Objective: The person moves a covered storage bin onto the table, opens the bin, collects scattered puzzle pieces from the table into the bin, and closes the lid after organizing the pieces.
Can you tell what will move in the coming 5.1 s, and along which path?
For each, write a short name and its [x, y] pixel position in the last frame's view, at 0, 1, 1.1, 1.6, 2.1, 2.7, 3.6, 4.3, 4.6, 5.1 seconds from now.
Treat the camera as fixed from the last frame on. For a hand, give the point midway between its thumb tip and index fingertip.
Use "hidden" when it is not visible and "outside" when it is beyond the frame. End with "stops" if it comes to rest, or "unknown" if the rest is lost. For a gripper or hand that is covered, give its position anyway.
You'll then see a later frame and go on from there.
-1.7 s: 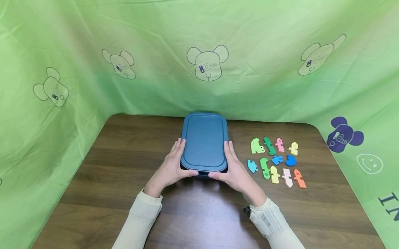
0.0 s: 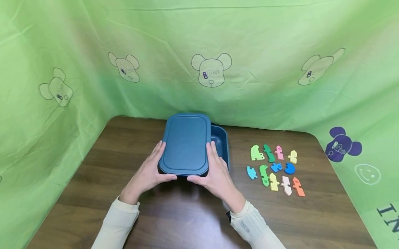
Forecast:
blue bin lid: [186, 144] [156, 145] [153, 145] [149, 149] stops
left hand: [181, 158] [150, 159] [148, 160] [143, 162] [143, 163] [143, 164] [145, 163] [186, 158] [200, 160] [204, 164]
right hand: [208, 159] [176, 158] [175, 159] [169, 161] [167, 162] [166, 163] [166, 167] [190, 201] [212, 202] [258, 196]

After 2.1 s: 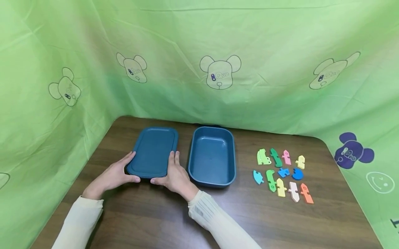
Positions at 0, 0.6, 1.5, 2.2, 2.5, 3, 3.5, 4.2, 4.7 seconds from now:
left hand: [148, 165] [148, 165] [150, 164] [192, 160] [206, 163] [210, 167] unknown
right hand: [172, 164] [171, 164] [171, 169] [195, 205] [217, 206] [265, 202] [305, 197] [321, 201] [322, 200]

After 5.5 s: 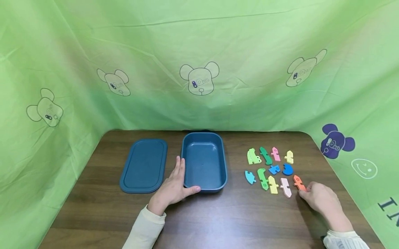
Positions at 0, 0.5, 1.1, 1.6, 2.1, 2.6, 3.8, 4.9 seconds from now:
orange puzzle piece: [299, 183] [295, 177] [280, 167] [267, 162] [254, 153] [239, 147] [210, 137] [204, 134]
right hand: [314, 193] [308, 186] [296, 179] [283, 169] [272, 159] [257, 150] [228, 138] [221, 133]

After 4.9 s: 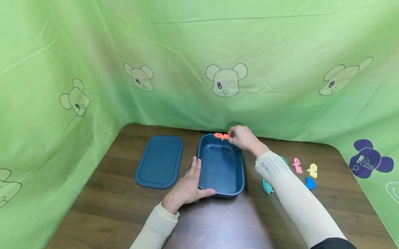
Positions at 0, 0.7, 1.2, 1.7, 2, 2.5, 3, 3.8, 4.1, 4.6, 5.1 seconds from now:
orange puzzle piece: [223, 136] [220, 137] [221, 157] stops
pale yellow puzzle piece: [313, 170] [313, 170] [313, 170] [313, 170] [314, 170] [315, 170] [313, 166] [310, 161] [305, 157] [295, 151] [280, 146]
right hand: [240, 137] [237, 137] [245, 136] [280, 146] [308, 162] [330, 179] unknown

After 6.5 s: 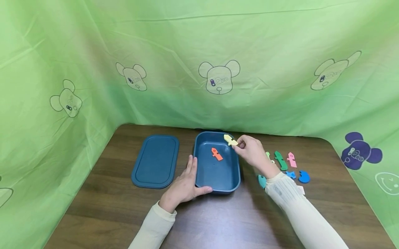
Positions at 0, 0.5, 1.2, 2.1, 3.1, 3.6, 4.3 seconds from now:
pale yellow puzzle piece: [231, 140] [225, 139] [224, 139] [222, 141] [223, 152] stops
right hand: [246, 146] [240, 145] [239, 144] [237, 146] [253, 145] [297, 154] [305, 167]

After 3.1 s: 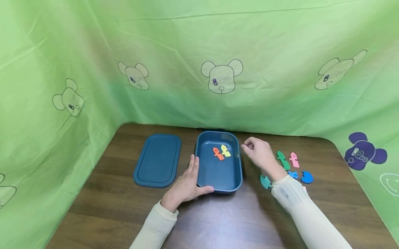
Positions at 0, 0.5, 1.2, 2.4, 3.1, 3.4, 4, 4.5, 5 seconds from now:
bright pink puzzle piece: [294, 160] [295, 160] [295, 159] [286, 151] [265, 148] [255, 147] [240, 149] [227, 146] [216, 147]
right hand: [255, 145] [300, 154] [308, 167] [302, 158] [284, 153] [274, 153] [257, 154] [244, 152] [233, 153]

